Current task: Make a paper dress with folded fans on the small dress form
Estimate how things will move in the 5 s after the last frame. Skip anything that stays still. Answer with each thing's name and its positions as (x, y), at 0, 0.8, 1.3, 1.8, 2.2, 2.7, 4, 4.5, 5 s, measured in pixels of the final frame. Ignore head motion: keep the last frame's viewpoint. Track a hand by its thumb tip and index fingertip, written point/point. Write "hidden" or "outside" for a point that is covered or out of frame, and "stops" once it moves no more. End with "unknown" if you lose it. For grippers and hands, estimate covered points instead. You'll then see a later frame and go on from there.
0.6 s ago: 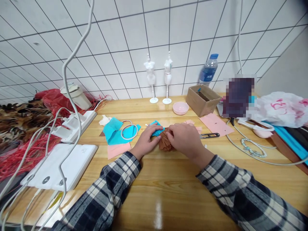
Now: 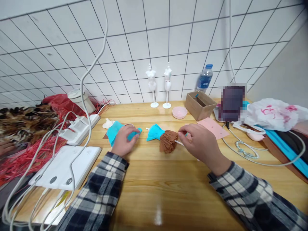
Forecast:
thin white tape roll: (131, 134) (168, 145) (166, 147) (167, 156) (126, 131) (134, 140) stops
short white tape strip: hidden hidden hidden (175, 166) (174, 165) (179, 160) (175, 152) (173, 158) (171, 158)
left hand: (138, 136)/(140, 133) (164, 157)/(171, 154) (167, 156)/(172, 152) (170, 165)/(170, 169) (128, 133)/(128, 134) (144, 141)/(140, 139) (169, 167)/(179, 154) (173, 163)/(178, 163) (169, 162)/(177, 162)
right hand: (181, 134)/(182, 136) (180, 156)/(182, 136) (182, 153)/(182, 155) (182, 168)/(178, 170) (182, 169)/(180, 172) (179, 160)/(180, 163) (180, 157)/(177, 155) (175, 160)/(174, 162) (176, 165)/(169, 162)

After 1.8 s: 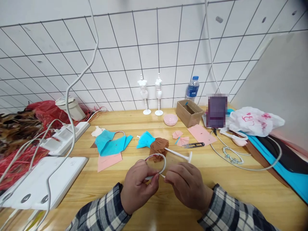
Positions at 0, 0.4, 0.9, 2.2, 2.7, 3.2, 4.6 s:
thin white tape roll: (155, 165) (115, 139) (124, 149) stops
short white tape strip: (163, 176) (161, 175) (167, 169) (163, 160) (162, 167) (160, 167) (163, 178)
left hand: (158, 174)/(158, 179) (117, 142)/(117, 143) (134, 149)/(131, 147) (157, 178)/(167, 163) (162, 173)/(167, 172) (158, 172)/(166, 171) (159, 184)/(167, 182)
right hand: (169, 177)/(165, 180) (169, 179)/(167, 182) (167, 169)/(169, 172) (168, 166)/(166, 164) (164, 169)/(163, 171) (165, 174)/(158, 172) (185, 116)/(187, 117)

